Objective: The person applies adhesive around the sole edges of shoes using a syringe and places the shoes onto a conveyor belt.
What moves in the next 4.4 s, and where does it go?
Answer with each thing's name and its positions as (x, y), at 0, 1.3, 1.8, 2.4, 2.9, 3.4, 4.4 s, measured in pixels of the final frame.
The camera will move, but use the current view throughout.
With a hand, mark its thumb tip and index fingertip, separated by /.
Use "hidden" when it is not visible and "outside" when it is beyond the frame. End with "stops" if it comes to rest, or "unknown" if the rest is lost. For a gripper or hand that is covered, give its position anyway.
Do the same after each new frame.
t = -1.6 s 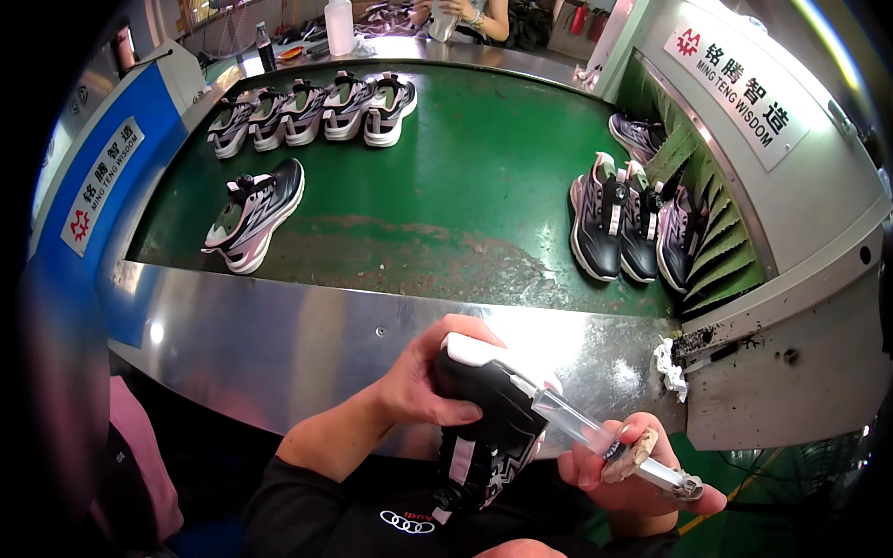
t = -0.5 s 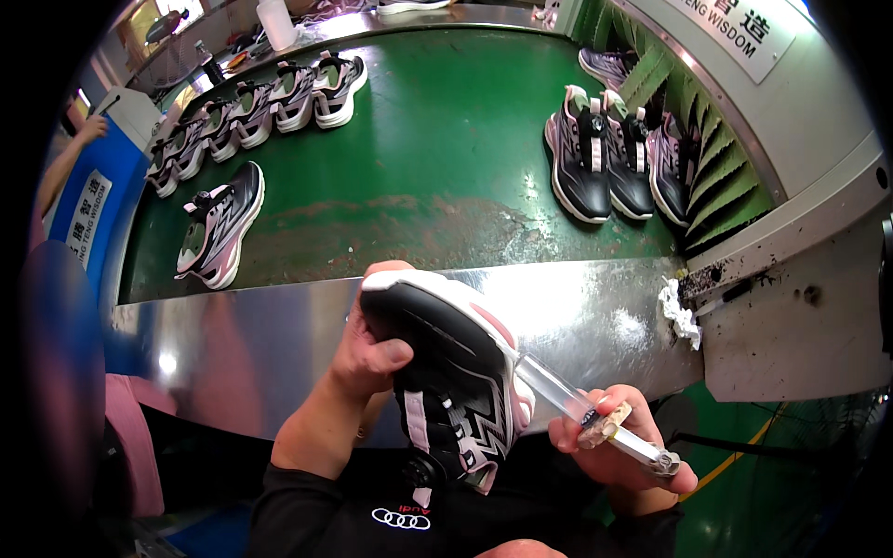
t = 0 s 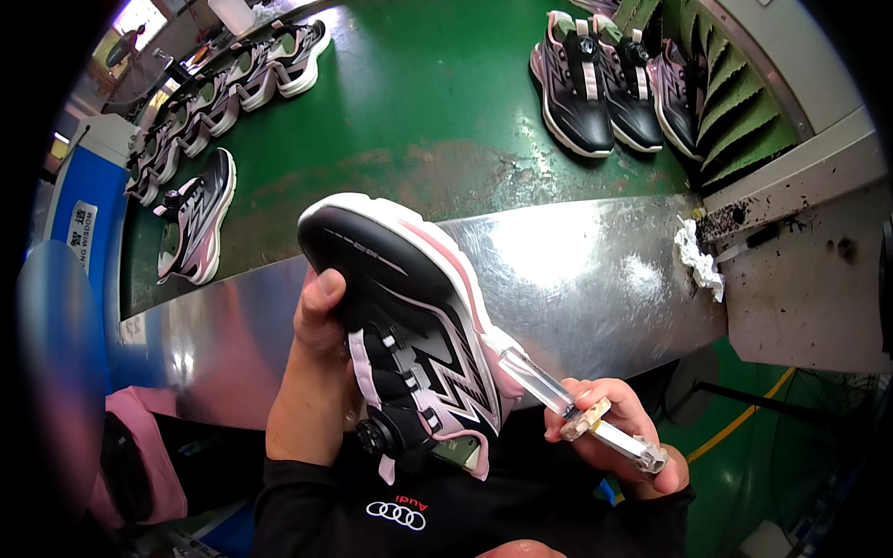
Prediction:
clear adhesive syringe: (569, 407) (571, 446) (557, 430) (533, 439) (528, 450) (544, 472) (639, 519)
black and pink sneaker: (412, 332) (409, 338) (379, 349) (395, 366) (415, 375) (439, 364) (495, 346)
left hand: (321, 272)/(383, 223) (317, 231)/(357, 216) (265, 305)/(289, 295) (288, 405)/(296, 372) (323, 453)/(332, 403) (399, 472)/(422, 409) (536, 419)/(559, 387)
right hand: (679, 494)/(572, 395) (644, 529)/(573, 446) (608, 522)/(551, 426) (563, 532)/(529, 431) (546, 545)/(524, 444) outside/(531, 457) outside/(640, 531)

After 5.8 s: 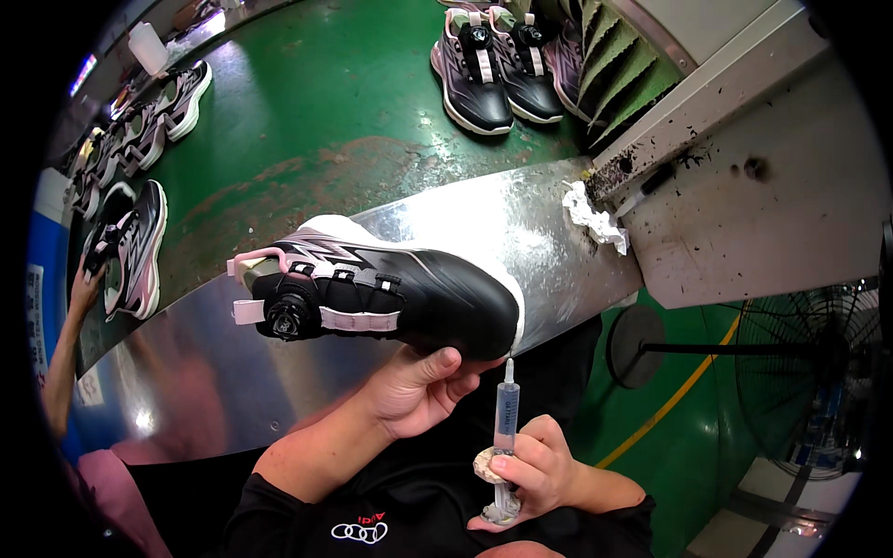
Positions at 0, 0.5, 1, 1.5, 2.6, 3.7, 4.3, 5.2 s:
clear adhesive syringe: (504, 444) (515, 443) (518, 302) (506, 287) (502, 290) (532, 350) (386, 411) (350, 417)
black and pink sneaker: (384, 290) (365, 288) (323, 338) (429, 81) stops
black and pink sneaker: (137, 251) (137, 251) (137, 251) (137, 251) (194, 284) (261, 326) (259, 384) (249, 398)
left hand: (445, 352)/(477, 324) (440, 348)/(463, 318) (314, 444)/(325, 375) (319, 189)/(319, 178) (166, 343)/(141, 300) (204, 257)/(219, 202) (239, 370)/(223, 273) (249, 394)/(221, 290)
right hand: (472, 516)/(494, 460) (474, 525)/(506, 471) (474, 356)/(519, 277) (468, 339)/(511, 265) (465, 352)/(501, 273) (522, 429)/(540, 319) (674, 520)/(373, 389) (648, 533)/(329, 400)

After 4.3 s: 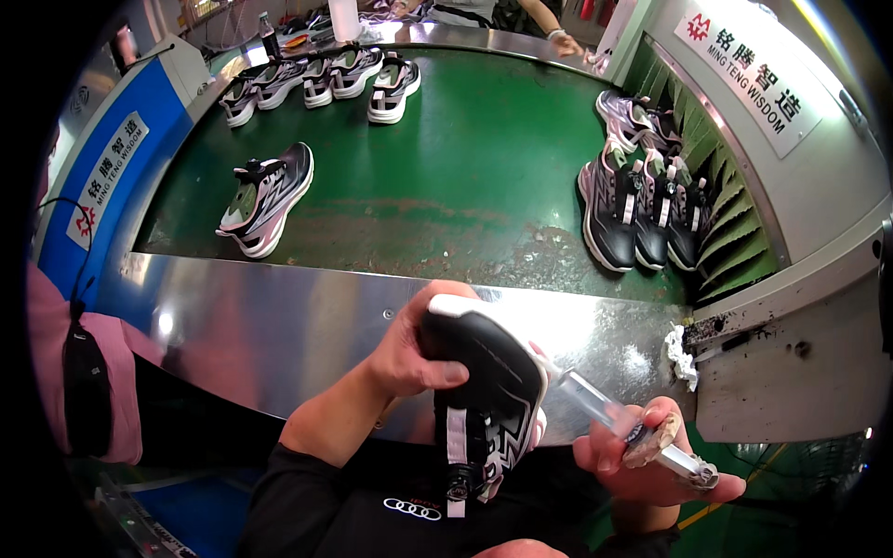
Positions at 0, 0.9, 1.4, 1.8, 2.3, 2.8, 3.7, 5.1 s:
clear adhesive syringe: (631, 428) (618, 428) (608, 424) (590, 436) (575, 460) (570, 481) (563, 483) (538, 485)
black and pink sneaker: (486, 398) (482, 405) (485, 380) (487, 366) (475, 362) (465, 362) (445, 372) (461, 403)
left hand: (459, 380)/(470, 299) (466, 402)/(476, 315) (444, 355)/(455, 277) (430, 315)/(464, 275) (415, 283)/(454, 269) (411, 265)/(447, 265) (395, 262)/(422, 265) (363, 474)/(378, 429)
right hand: (738, 491)/(654, 410) (734, 485)/(634, 411) (700, 485)/(616, 408) (676, 504)/(591, 422) (650, 526)/(572, 449) (638, 552)/(572, 473) (617, 552)/(562, 479) outside/(534, 477)

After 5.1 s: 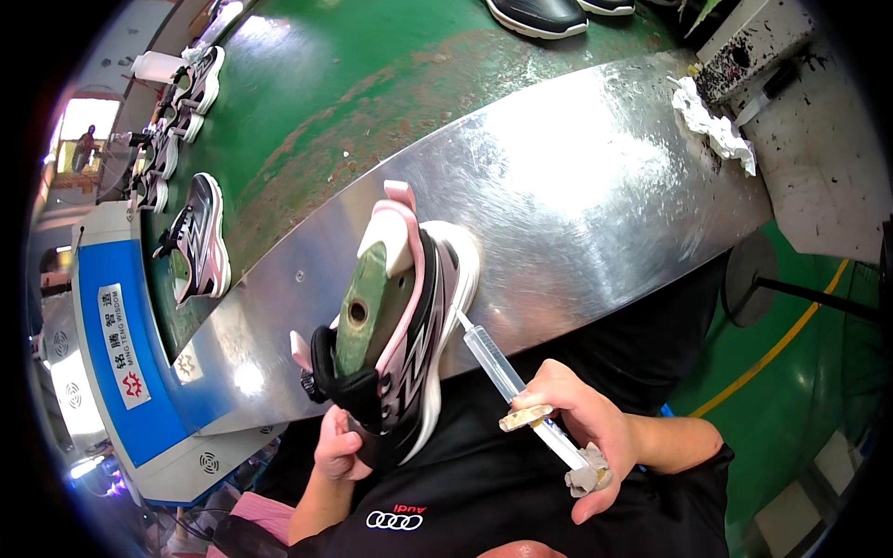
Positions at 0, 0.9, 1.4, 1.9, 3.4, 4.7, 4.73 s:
clear adhesive syringe: (527, 405) (624, 507) (659, 489) (624, 452) (625, 235) (578, 227) (614, 236)
black and pink sneaker: (395, 328) (393, 324) (425, 308) (419, 281) (352, 254) outside outside
black and pink sneaker: (197, 239) (197, 239) (197, 239) (197, 239) (197, 239) (207, 280) (245, 278)
left hand: (358, 438)/(373, 375) (482, 406)/(523, 364) (537, 356)/(565, 306) (547, 329)/(574, 284) (371, 353)/(397, 262) (233, 313)/(206, 277) (247, 320)/(214, 285)
right hand: (566, 522)/(514, 397) outside/(611, 514) outside/(652, 511) (570, 548)/(603, 482) (572, 302)/(626, 207) (569, 304)/(614, 201) (581, 305)/(620, 198)

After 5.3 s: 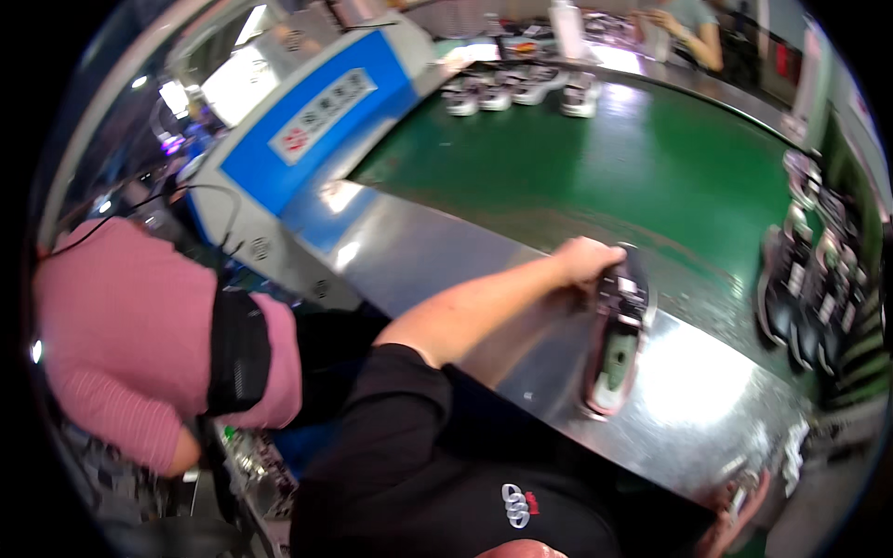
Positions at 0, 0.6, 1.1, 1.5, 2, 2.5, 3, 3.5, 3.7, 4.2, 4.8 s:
clear adhesive syringe: (739, 495) (743, 487) (719, 452) (715, 439) (714, 447) (697, 449) (673, 464) (654, 492) (650, 497) (643, 494) (637, 478)
black and pink sneaker: (618, 328) (645, 359) (624, 374) (623, 373) (631, 367) (646, 338) (648, 339) (635, 346) (629, 347) (619, 356) (575, 358)
left hand: (613, 255)/(606, 268) (631, 324)/(651, 274) (611, 381)/(644, 311) (612, 391)/(649, 322) (612, 371)/(640, 300) (610, 319)/(639, 285) (597, 272)/(629, 264) (587, 252)/(617, 260) (585, 247)/(614, 256) (580, 242)/(606, 256) (480, 284)/(499, 283)
right hand: (733, 506)/(757, 471) outside/(758, 461) (776, 556)/(742, 431) (780, 539)/(734, 420) (760, 555)/(731, 438) (731, 554)/(709, 436) outside/(678, 453) outside/(657, 484) outside/(654, 490) outside/(641, 488) outside/(635, 466)

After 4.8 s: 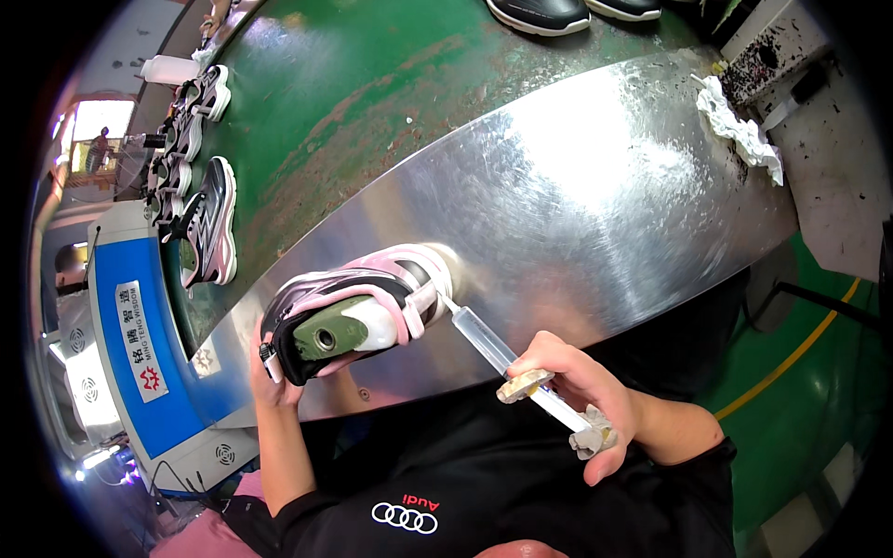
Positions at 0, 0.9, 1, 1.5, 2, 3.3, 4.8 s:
clear adhesive syringe: (523, 378) (497, 407) (493, 412) (529, 494) (619, 536) (585, 468) (636, 367)
black and pink sneaker: (360, 310) (386, 333) (388, 331) (393, 332) (419, 314) (421, 274) (359, 256)
left hand: (265, 334)/(279, 309) (351, 442)/(370, 384) (366, 448)/(387, 384) (415, 447)/(453, 388) (496, 399)/(533, 357) (510, 353)/(553, 298) (349, 371)/(382, 282)
right hand: (589, 493)/(510, 363) (536, 528)/(484, 397) (535, 534)/(481, 400) outside/(511, 476) outside/(599, 542) (536, 530)/(557, 493) (579, 436)/(632, 357)

